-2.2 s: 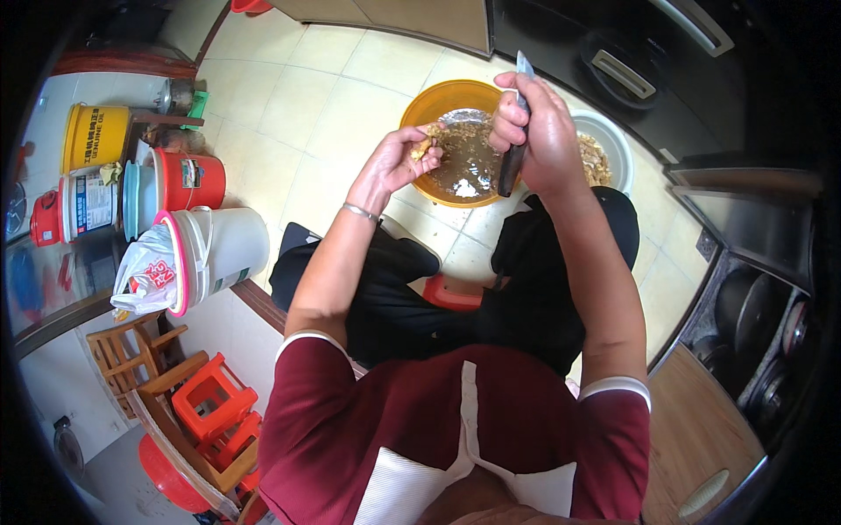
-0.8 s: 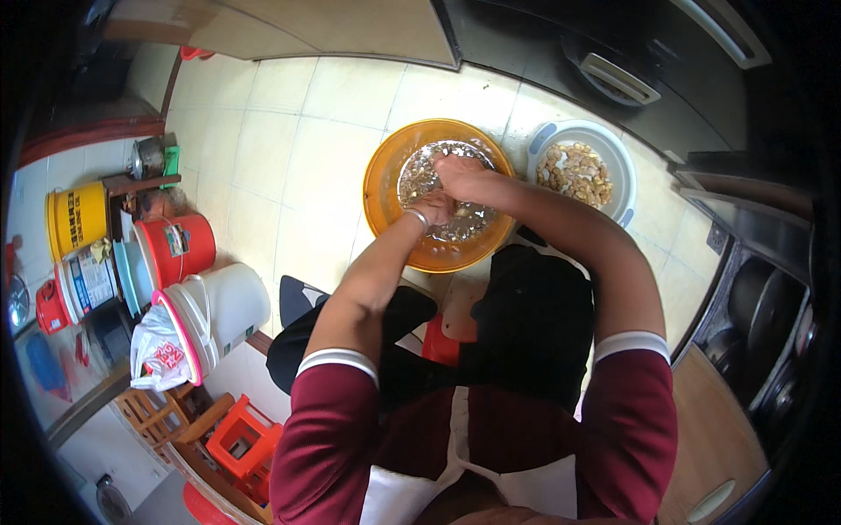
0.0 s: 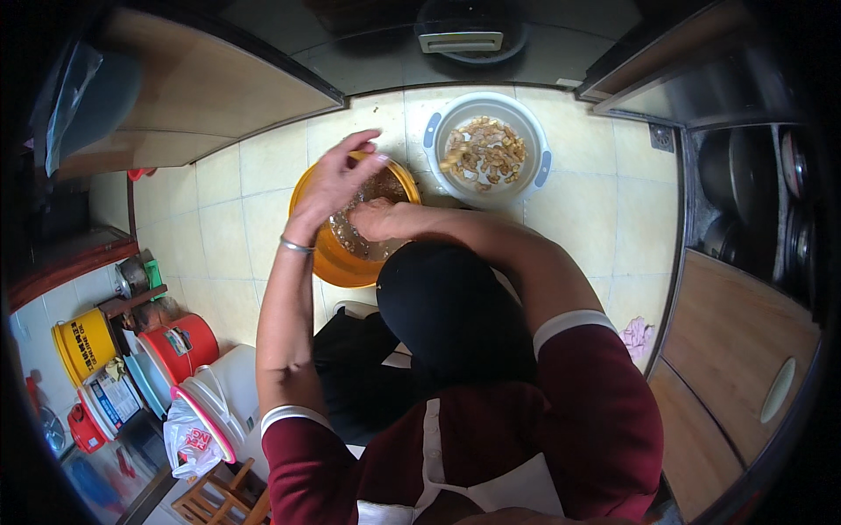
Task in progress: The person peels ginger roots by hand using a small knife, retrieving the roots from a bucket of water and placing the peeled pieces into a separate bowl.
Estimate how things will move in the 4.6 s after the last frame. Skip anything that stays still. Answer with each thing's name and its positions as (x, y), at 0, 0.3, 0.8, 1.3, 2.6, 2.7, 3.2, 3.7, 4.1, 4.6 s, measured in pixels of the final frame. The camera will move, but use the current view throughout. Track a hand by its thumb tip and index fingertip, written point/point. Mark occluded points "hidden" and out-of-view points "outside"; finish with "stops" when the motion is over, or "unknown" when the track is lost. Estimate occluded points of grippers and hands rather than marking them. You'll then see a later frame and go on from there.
small black-handled knife: hidden (356, 201) (386, 185) (359, 172) (305, 188) (319, 177) (342, 161) (348, 192) (349, 183) (345, 191)
large clump of ginger roots: hidden hidden hidden hidden hidden (407, 216) (355, 215) (326, 233) (334, 225) (336, 233)
left hand: (380, 159)/(377, 141) (325, 198)/(331, 206) (394, 212)/(384, 194) (399, 212)/(393, 212) (416, 176)/(418, 170) (410, 178)/(420, 182) (334, 190)/(356, 193) (288, 214)/(313, 199) (316, 224)/(320, 221) (313, 226)/(316, 228)
right hand: (363, 227)/(357, 223) (354, 182)/(351, 186) (367, 160)/(349, 171) (326, 152)/(319, 166) (278, 158)/(272, 176) (288, 145)/(283, 164) (312, 136)/(306, 149) (301, 195)/(319, 191) (307, 188)/(322, 184) (302, 208)/(313, 189)

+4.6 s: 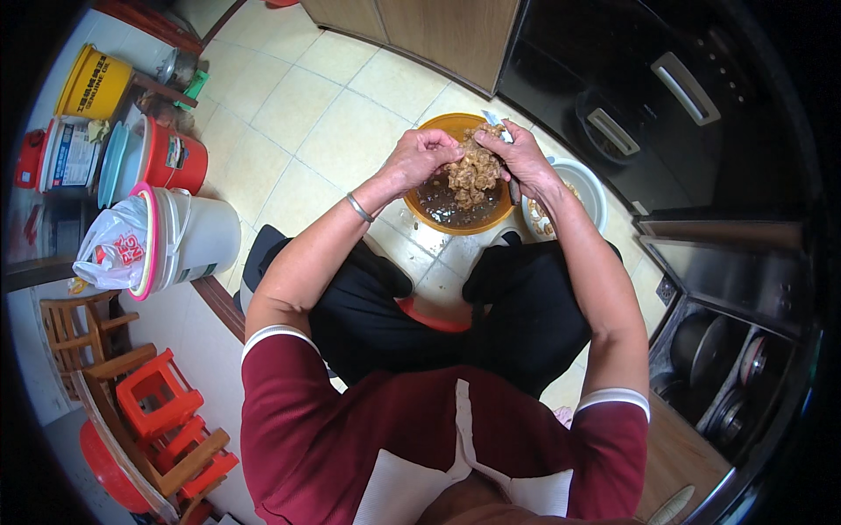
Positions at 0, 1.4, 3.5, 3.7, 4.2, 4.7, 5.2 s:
small black-handled knife: (509, 151) hidden (470, 143) (462, 150) (476, 148) (474, 152) (468, 149)
small knobby ginger piece: hidden (428, 139) (454, 136) (445, 134) (443, 130) (449, 136) (445, 139)
left hand: (461, 153)/(459, 156) (427, 130)/(448, 121) (448, 145)/(458, 131) (441, 138)/(456, 126) (436, 132)/(449, 118) (442, 142)/(455, 128) (440, 141)/(451, 130)
right hand: (477, 134)/(480, 131) (468, 184)/(478, 181) (456, 141)/(447, 142) (450, 151)/(445, 154) (450, 144)/(455, 146) (449, 146)/(452, 141) (448, 147)/(443, 146)

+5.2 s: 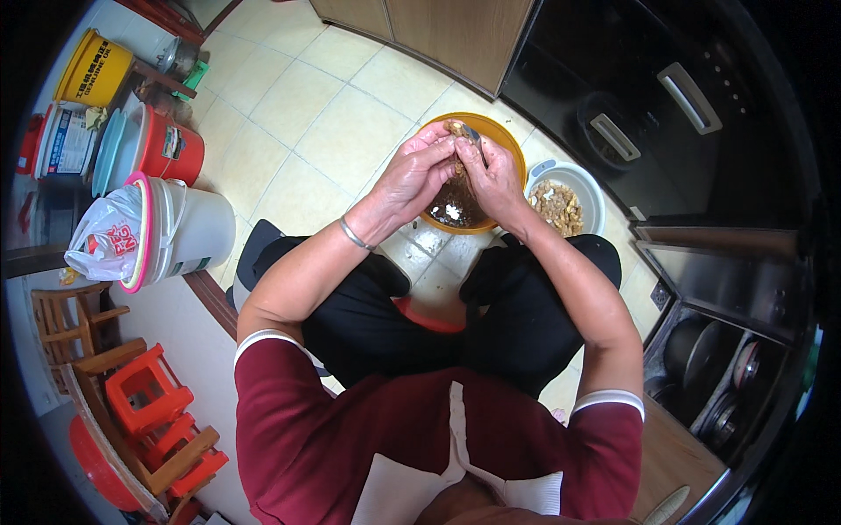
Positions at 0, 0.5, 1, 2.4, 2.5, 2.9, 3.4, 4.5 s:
small black-handled knife: (478, 147) (480, 151) (486, 169) (474, 159) (478, 156) (447, 163) (466, 155) (478, 146)
small knobby ginger piece: (456, 135) (440, 132) (458, 138) (463, 136) (470, 133) (438, 131) (455, 135) (448, 142)
left hand: (452, 137)/(463, 127) (437, 125)/(450, 117) (450, 138)/(461, 128) (444, 141)/(459, 136) (450, 138)/(465, 134) (420, 140)/(436, 132) (437, 138)/(450, 135) (444, 137)/(463, 139)
right hand: (460, 143)/(453, 143) (462, 145)/(461, 153) (479, 131)/(465, 144) (456, 161)/(458, 155) (459, 158)/(459, 152) (431, 158)/(430, 165) (457, 154)/(470, 164) (475, 138)/(469, 150)

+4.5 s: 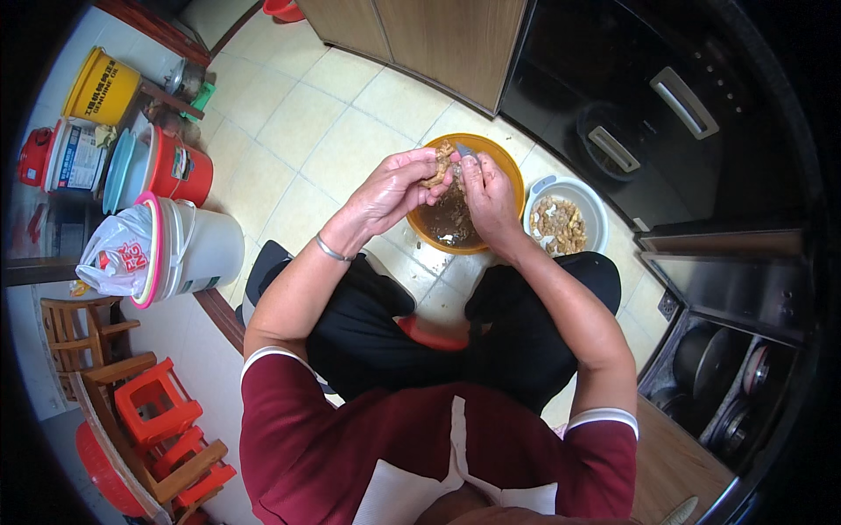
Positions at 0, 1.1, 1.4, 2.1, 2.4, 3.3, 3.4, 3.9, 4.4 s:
small black-handled knife: (470, 168) (474, 184) (471, 186) (467, 181) (468, 180) (484, 173) (485, 173) (482, 172) (476, 176)
small knobby ginger piece: (440, 165) (447, 152) (440, 157) (444, 167) (443, 167) (430, 140) (428, 139) (444, 149) (449, 155)
left hand: (435, 161)/(455, 162) (442, 166)/(446, 150) (440, 170)/(444, 152) (443, 180)/(448, 161) (444, 179)/(445, 162) (425, 144)/(433, 137) (420, 141)/(432, 135) (439, 158)/(450, 147) (441, 169)/(446, 153)
right hand: (467, 161)/(462, 172) (456, 165)/(452, 174) (448, 172)/(446, 175) (454, 175)/(454, 175) (451, 175)/(451, 174) (464, 162)/(469, 174) (466, 164)/(472, 176) (460, 163)/(463, 165) (455, 171)/(462, 170)

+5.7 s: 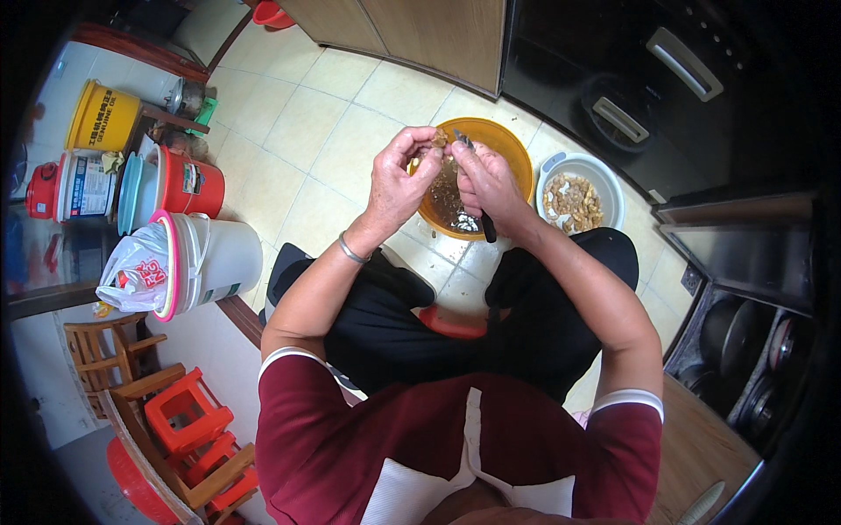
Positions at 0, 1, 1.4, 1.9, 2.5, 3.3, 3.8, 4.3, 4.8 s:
small black-handled knife: (477, 184) (469, 197) (472, 196) (476, 187) (475, 180) (477, 169) (474, 168) (466, 157) (466, 156)
small knobby ginger piece: (428, 148) (437, 158) (433, 161) (430, 164) (431, 170) (430, 167) (430, 170) (431, 160) (403, 137)
left hand: (441, 152)/(439, 135) (435, 155)/(435, 146) (439, 159)/(445, 143) (440, 165)/(445, 147) (450, 168)/(449, 151) (445, 164)/(445, 148) (444, 164)/(445, 149) (448, 159)/(442, 144) (423, 134)/(426, 120)
right hand: (457, 147)/(458, 162) (457, 154)/(470, 190) (458, 153)/(467, 184) (454, 161)/(462, 176) (450, 162)/(458, 181) (451, 158)/(458, 166) (451, 158)/(454, 164) (455, 150)/(455, 170) (451, 152)/(460, 177)

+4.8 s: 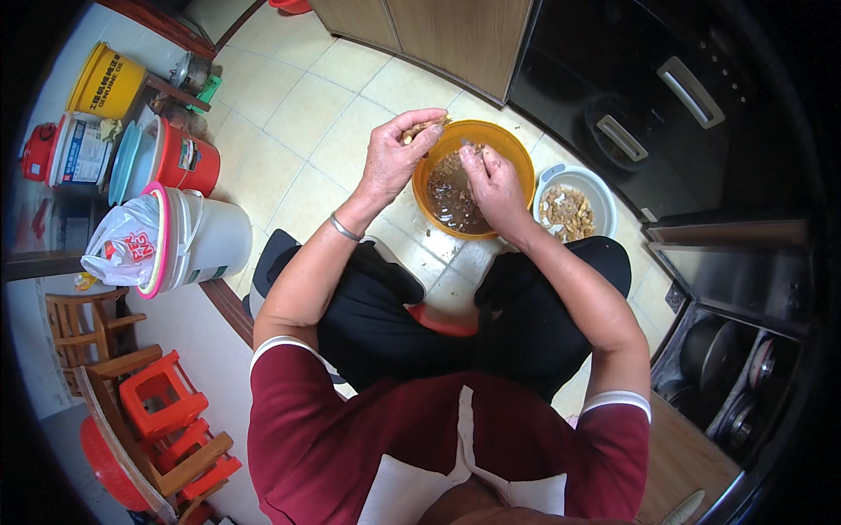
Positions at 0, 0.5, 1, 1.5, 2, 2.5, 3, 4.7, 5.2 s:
small black-handled knife: (478, 155) (473, 144) (469, 149) (471, 145) (471, 147) (475, 144) (484, 136) (494, 128) (468, 147)
small knobby ginger piece: (419, 130) (453, 149) (453, 152) (454, 149) (447, 151) (442, 152) stops
left hand: (440, 129)/(443, 116) (446, 141)/(455, 133) (446, 145)/(458, 135) (448, 142)/(462, 132) (444, 141)/(459, 128) (441, 142)/(463, 131) (446, 144)/(468, 133) (446, 144)/(461, 135) (438, 148)/(448, 140)
right hand: (465, 150)/(469, 175) (472, 145)/(477, 157) (466, 155)/(476, 156) (469, 156)/(476, 155) (470, 157)/(479, 159) (472, 153)/(481, 156) (476, 147)/(486, 152) (493, 138)/(500, 143) (466, 161)/(478, 160)

